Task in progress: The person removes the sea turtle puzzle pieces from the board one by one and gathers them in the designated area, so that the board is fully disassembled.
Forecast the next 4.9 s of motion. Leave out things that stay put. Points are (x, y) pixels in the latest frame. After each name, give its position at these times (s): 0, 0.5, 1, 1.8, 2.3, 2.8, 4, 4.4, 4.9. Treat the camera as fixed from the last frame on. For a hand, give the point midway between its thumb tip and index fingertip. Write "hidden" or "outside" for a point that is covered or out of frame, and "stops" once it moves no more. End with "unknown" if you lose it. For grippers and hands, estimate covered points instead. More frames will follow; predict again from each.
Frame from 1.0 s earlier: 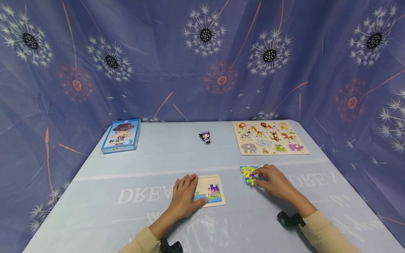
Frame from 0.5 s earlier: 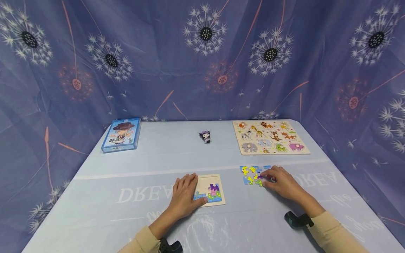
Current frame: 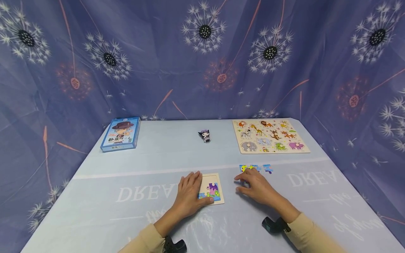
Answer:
purple puzzle piece: (213, 187) (213, 187) (213, 188) (213, 187) (212, 187) (222, 182) (272, 178) stops
right hand: (237, 187) (218, 189) (216, 190) (216, 190) (215, 189) (226, 185) (276, 180) (276, 180) (255, 180)

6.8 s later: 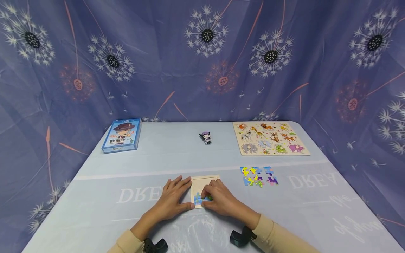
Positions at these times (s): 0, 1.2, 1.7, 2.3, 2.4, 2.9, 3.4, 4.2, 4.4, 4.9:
blue corner puzzle piece: (198, 200) (199, 199) (199, 200) (198, 199) (198, 199) (199, 196) (237, 191) (253, 194) stops
right hand: (203, 204) (202, 203) (201, 203) (200, 202) (200, 202) (201, 200) (239, 194) (256, 197) (251, 196) (214, 202)

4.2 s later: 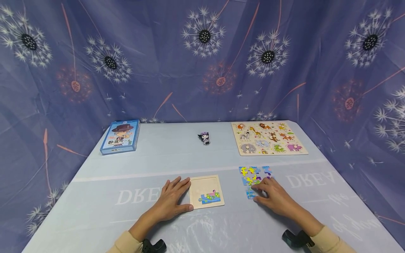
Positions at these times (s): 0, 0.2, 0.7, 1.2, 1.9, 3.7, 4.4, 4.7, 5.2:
blue and green edge puzzle piece: (207, 200) (207, 200) (207, 200) (206, 199) (206, 198) (263, 193) stops
right hand: (255, 196) (249, 196) (212, 202) (208, 202) (209, 200) (266, 195) (234, 200) (221, 200) (216, 197)

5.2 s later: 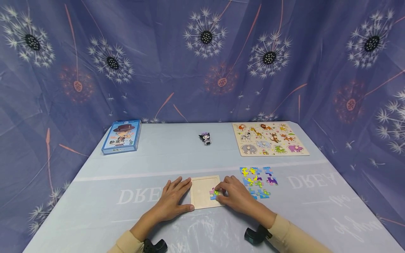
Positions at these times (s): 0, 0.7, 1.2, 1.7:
pink, green and blue corner puzzle piece: (215, 195) (216, 195) (243, 188) (274, 192)
right hand: (217, 197) (217, 199) (246, 193) (277, 194)

